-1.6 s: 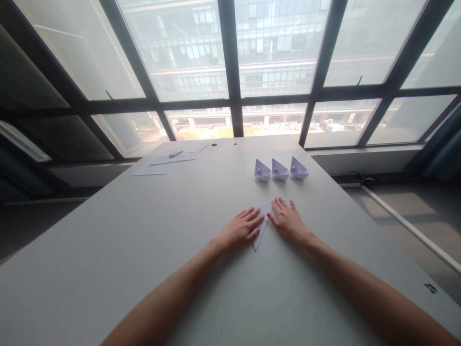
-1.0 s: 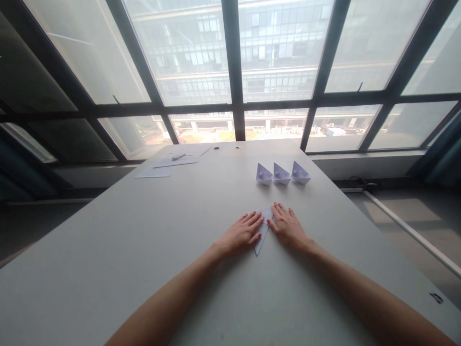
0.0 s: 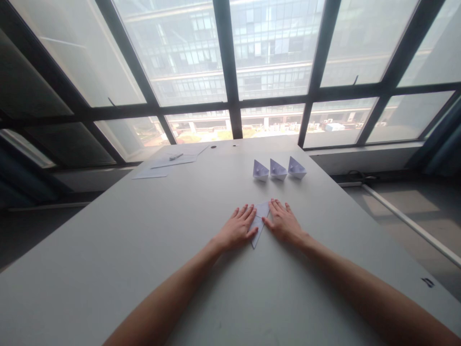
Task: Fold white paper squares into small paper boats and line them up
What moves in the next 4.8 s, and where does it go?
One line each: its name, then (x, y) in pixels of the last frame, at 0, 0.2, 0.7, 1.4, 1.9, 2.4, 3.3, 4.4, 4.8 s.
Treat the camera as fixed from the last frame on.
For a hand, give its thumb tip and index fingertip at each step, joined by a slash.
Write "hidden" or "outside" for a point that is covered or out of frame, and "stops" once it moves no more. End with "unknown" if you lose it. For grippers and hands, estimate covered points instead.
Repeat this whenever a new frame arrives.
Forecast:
right hand: (263, 218)/(269, 202) (263, 218)/(265, 202) (261, 222)/(261, 206) (269, 210)/(271, 201) (265, 217)/(263, 205) stops

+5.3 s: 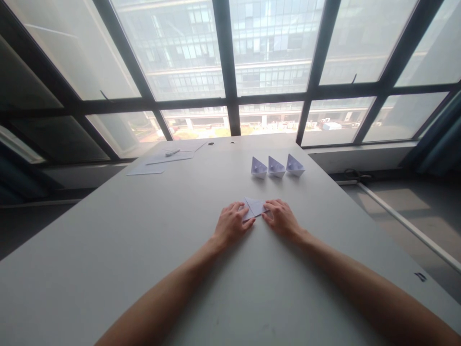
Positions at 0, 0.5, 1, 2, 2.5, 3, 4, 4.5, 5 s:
folded white paper: (253, 209) (253, 207) (255, 206) (248, 213) (245, 216) (246, 216) (251, 220) (251, 219) (247, 218)
left hand: (253, 219)/(250, 211) (251, 216)/(247, 209) (250, 211)/(247, 200) (233, 198)/(241, 201) (236, 201)/(244, 200) (238, 207)/(247, 199) (251, 218)/(256, 211) (252, 222)/(252, 205) (238, 209)/(241, 195)
right hand: (263, 214)/(262, 208) (264, 212)/(261, 202) (268, 208)/(266, 196) (265, 208)/(256, 200) (255, 229)/(244, 213) (253, 236)/(243, 228) (258, 222)/(253, 211) (256, 223)/(250, 209) (257, 222)/(249, 213)

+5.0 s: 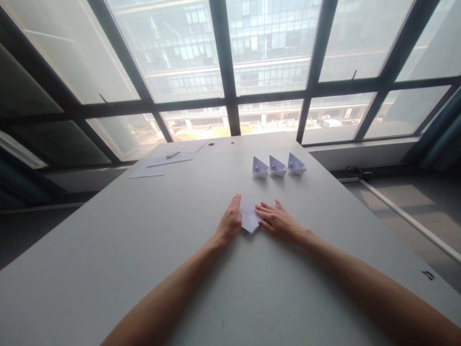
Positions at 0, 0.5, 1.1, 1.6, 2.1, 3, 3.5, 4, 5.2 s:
folded white paper: (249, 218) (258, 217) (252, 219) (253, 226) (253, 226) (260, 228) (256, 222) (255, 217) (259, 210)
left hand: (240, 209)/(243, 195) (252, 219)/(257, 211) (245, 209)/(249, 200) (250, 216)/(253, 199) (248, 216)/(255, 202) (257, 225)/(262, 209) (255, 220)/(257, 206) (246, 214)/(250, 211) (247, 215)/(252, 210)
right hand: (260, 223)/(252, 213) (266, 215)/(257, 209) (261, 231)/(250, 216) (262, 236)/(249, 225) (260, 236)/(249, 223) (261, 223)/(255, 220) (259, 225)/(254, 221) (265, 216)/(263, 211) (267, 210)/(268, 213)

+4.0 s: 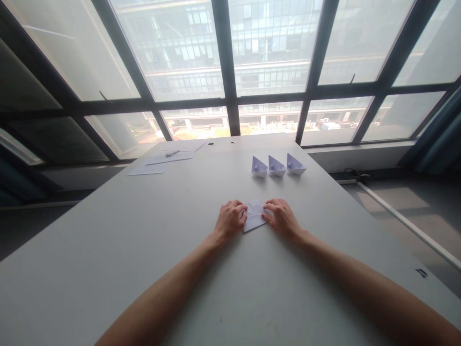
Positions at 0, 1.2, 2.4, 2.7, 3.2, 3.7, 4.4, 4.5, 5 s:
left hand: (245, 212)/(249, 209) (246, 214)/(251, 209) (251, 216)/(258, 214) (252, 215)/(257, 215) (245, 207)/(250, 204) (241, 209)/(248, 206) (246, 214)/(250, 215) (246, 213)/(250, 213) (255, 220)/(250, 204)
right hand: (263, 214)/(262, 210) (266, 209)/(267, 212) (272, 210)/(267, 212) (274, 211)/(266, 212) (269, 207)/(264, 204) (270, 208)/(262, 199) (269, 212)/(263, 215) (268, 212)/(264, 214) (263, 217)/(255, 216)

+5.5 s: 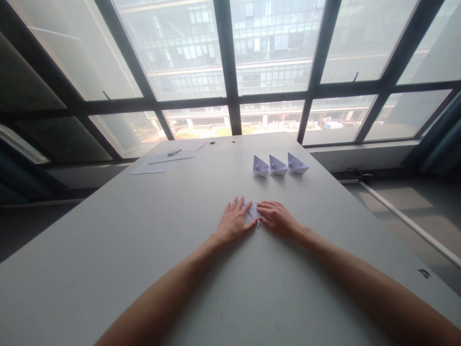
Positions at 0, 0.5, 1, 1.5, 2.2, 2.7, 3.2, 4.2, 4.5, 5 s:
folded white paper: (254, 213) (255, 216) (257, 220) (260, 215) (261, 213) (262, 213) (262, 213) (257, 204) (258, 202) (257, 210)
left hand: (257, 220)/(252, 202) (255, 219)/(255, 205) (251, 222)/(263, 213) (249, 220)/(263, 212) (256, 221)/(258, 212) (256, 221)/(258, 211) (257, 222)/(259, 212) (250, 207)/(248, 196) (248, 204)/(249, 202) (252, 215)/(258, 207)
right hand: (261, 219)/(255, 213) (262, 216)/(260, 218) (259, 218)/(253, 206) (265, 211)/(260, 210) (270, 209)/(271, 208) (272, 209)/(273, 207) (273, 211)/(274, 208) (266, 205)/(266, 196) (269, 203)/(267, 204) (266, 215)/(264, 216)

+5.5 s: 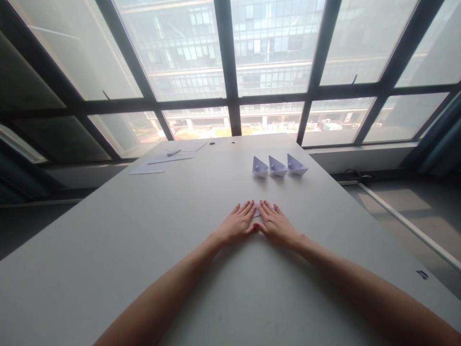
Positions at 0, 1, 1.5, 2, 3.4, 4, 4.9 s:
folded white paper: (257, 211) (258, 209) (259, 209) (257, 211) (257, 214) (257, 213) (260, 224)
left hand: (259, 225)/(259, 206) (255, 219)/(253, 204) (255, 216)/(254, 206) (249, 214)/(256, 209) (258, 222)/(259, 208) (259, 223)/(259, 206) (257, 214)/(257, 213)
right hand: (253, 224)/(257, 205) (262, 216)/(265, 205) (261, 213)/(263, 204) (269, 216)/(258, 216) (260, 220)/(256, 212) (260, 219)/(257, 209) (259, 212)/(261, 217)

